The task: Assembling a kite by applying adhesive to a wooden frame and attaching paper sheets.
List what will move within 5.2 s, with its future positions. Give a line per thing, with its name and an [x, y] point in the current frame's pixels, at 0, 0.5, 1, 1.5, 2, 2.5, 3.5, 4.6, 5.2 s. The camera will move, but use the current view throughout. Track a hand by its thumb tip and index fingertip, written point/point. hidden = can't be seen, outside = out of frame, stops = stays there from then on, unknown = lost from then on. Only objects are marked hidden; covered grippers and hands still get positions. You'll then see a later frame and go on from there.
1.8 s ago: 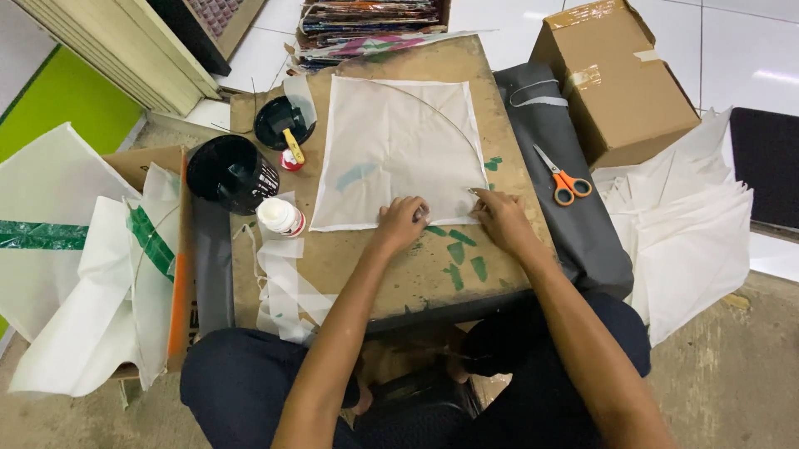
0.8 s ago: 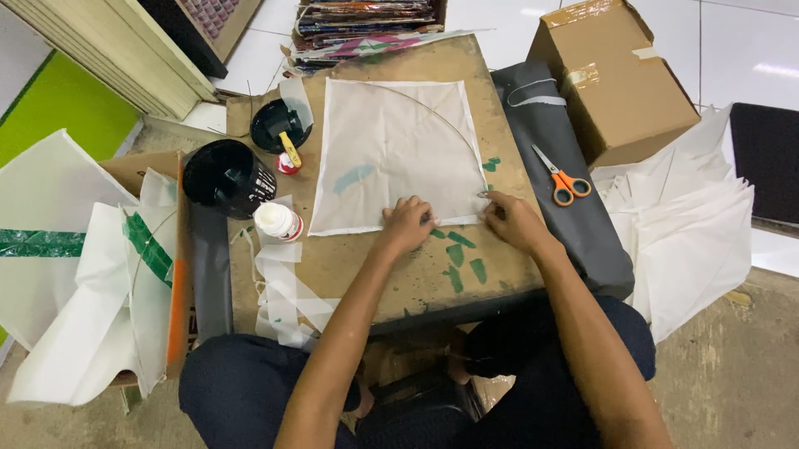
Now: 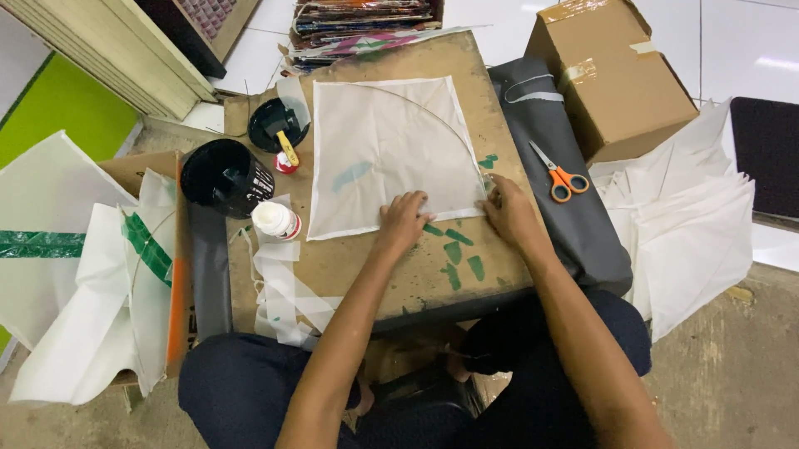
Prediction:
white paper kite with wooden frame: [391, 156] [393, 156] [391, 157] [392, 157] [392, 154] [393, 156] [394, 155] [391, 148] [343, 106]
left hand: [430, 215]/[426, 202] [430, 214]/[425, 196] [440, 215]/[422, 188] [436, 218]/[418, 181] [404, 219]/[379, 181] [401, 231]/[398, 225] [405, 220]/[387, 188] [391, 231]/[390, 204] [308, 186]/[310, 174]
right hand: [484, 205]/[488, 177] [467, 215]/[486, 174] [483, 213]/[498, 170] [446, 206]/[462, 172] [437, 209]/[457, 170] [425, 223]/[416, 200] [428, 217]/[436, 185] [452, 168]/[471, 135] [323, 212]/[335, 154]

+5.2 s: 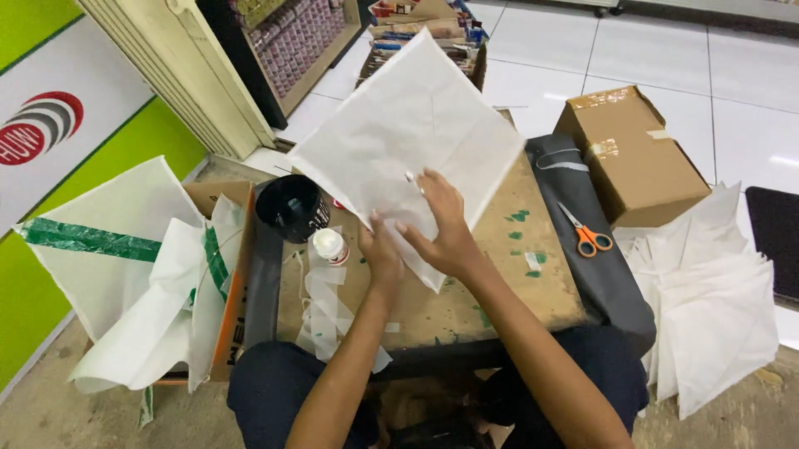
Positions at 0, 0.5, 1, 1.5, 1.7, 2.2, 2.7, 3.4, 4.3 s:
white paper kite with wooden frame: [409, 152] [443, 216] [435, 213] [437, 214] [442, 220] [445, 226] [448, 219] stops
left hand: [375, 211]/[375, 203] [399, 244]/[379, 247] [399, 251]/[368, 238] [414, 265]/[398, 241] [418, 266]/[404, 246] [406, 264]/[400, 243] [384, 257]/[380, 235] [324, 220]/[323, 200] [310, 159]/[307, 152]
right hand: [397, 227]/[412, 183] [430, 268]/[435, 230] [431, 276]/[435, 246] [429, 291]/[441, 262] [427, 303]/[438, 272] [454, 285]/[455, 258] [424, 256]/[435, 230] [340, 225]/[346, 201] [333, 186]/[339, 159]

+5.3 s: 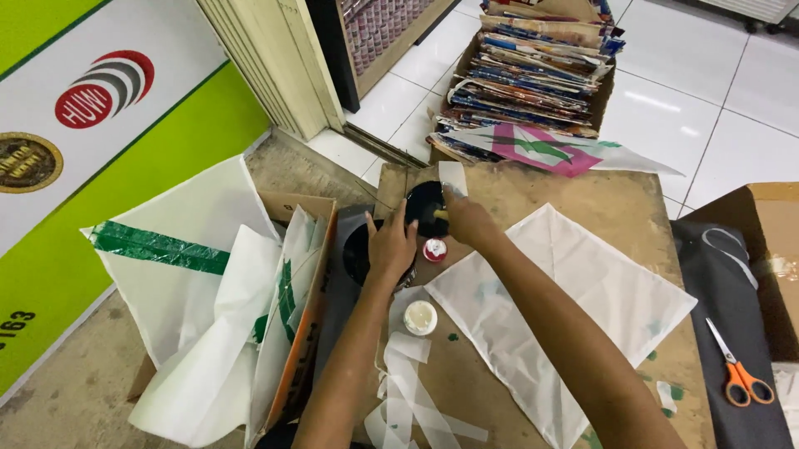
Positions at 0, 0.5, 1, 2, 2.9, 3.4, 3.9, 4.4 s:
paintbrush with yellow handle: [441, 215] [438, 210] [428, 211] [429, 218] [571, 239] [558, 230] stops
left hand: [413, 224]/[405, 202] [396, 215]/[393, 196] [394, 217]/[392, 197] [383, 223]/[382, 206] [527, 263]/[525, 237] [525, 282]/[519, 255] [523, 278]/[520, 251] [543, 302]/[524, 251]
right hand: [451, 229]/[444, 189] [448, 223]/[444, 185] [441, 219]/[423, 192] [422, 221]/[421, 204] [560, 262]/[564, 239] [546, 249]/[549, 228] [542, 248]/[547, 231] [542, 249]/[546, 238]

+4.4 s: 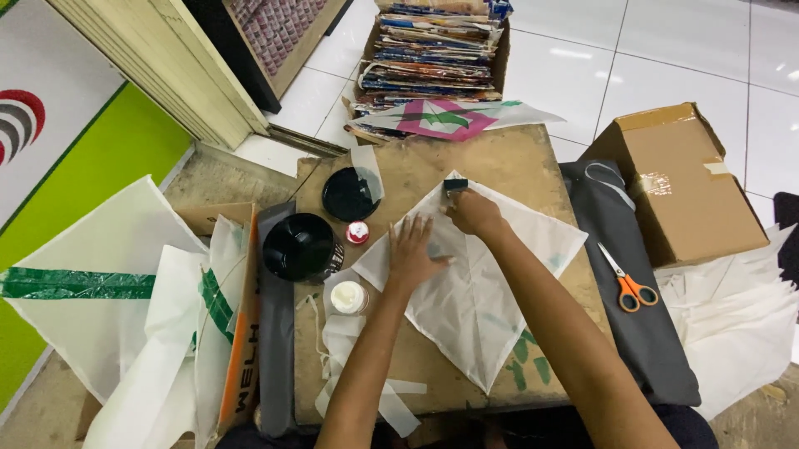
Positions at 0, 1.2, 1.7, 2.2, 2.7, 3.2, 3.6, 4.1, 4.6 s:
white paper kite with wooden frame: [471, 271] [469, 272] [467, 274] [468, 274] [470, 275] [470, 283] [472, 283] [468, 284] [469, 290]
paintbrush with yellow handle: [456, 196] [460, 221] [461, 243] [463, 267] [465, 265] [464, 272] [467, 275] [464, 288] [463, 311]
left hand: [454, 259]/[432, 217] [437, 243]/[428, 212] [430, 243]/[428, 212] [425, 232]/[420, 204] [432, 283]/[442, 254] [438, 293]/[450, 264] [458, 360]/[462, 343] [474, 380]/[469, 348] [483, 386]/[474, 350]
right hand: [445, 212]/[451, 201] [447, 240]/[451, 227] [443, 264]/[450, 251] [445, 292]/[453, 275] [449, 288]/[453, 271] [453, 297]/[454, 283] [451, 297]/[458, 284] [442, 311]/[455, 302] [444, 336]/[453, 328]

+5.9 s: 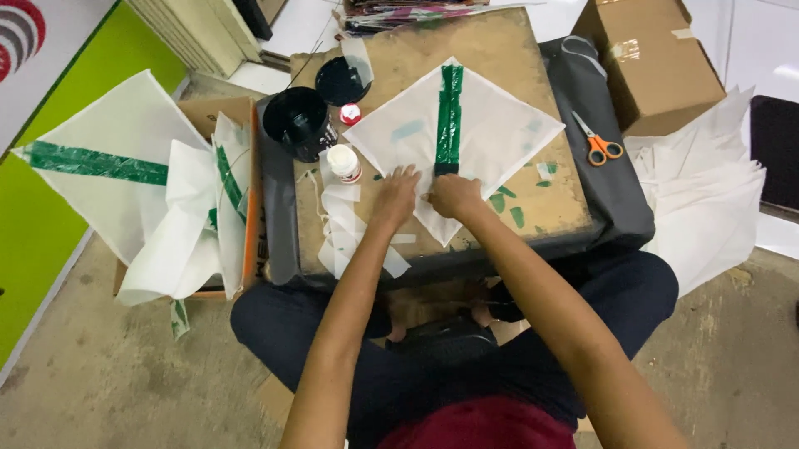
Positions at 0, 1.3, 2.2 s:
paintbrush with yellow handle: [446, 177] [440, 200] [437, 218]
right hand: [429, 196]/[438, 192] [422, 224]/[432, 221] [424, 243]/[428, 233]

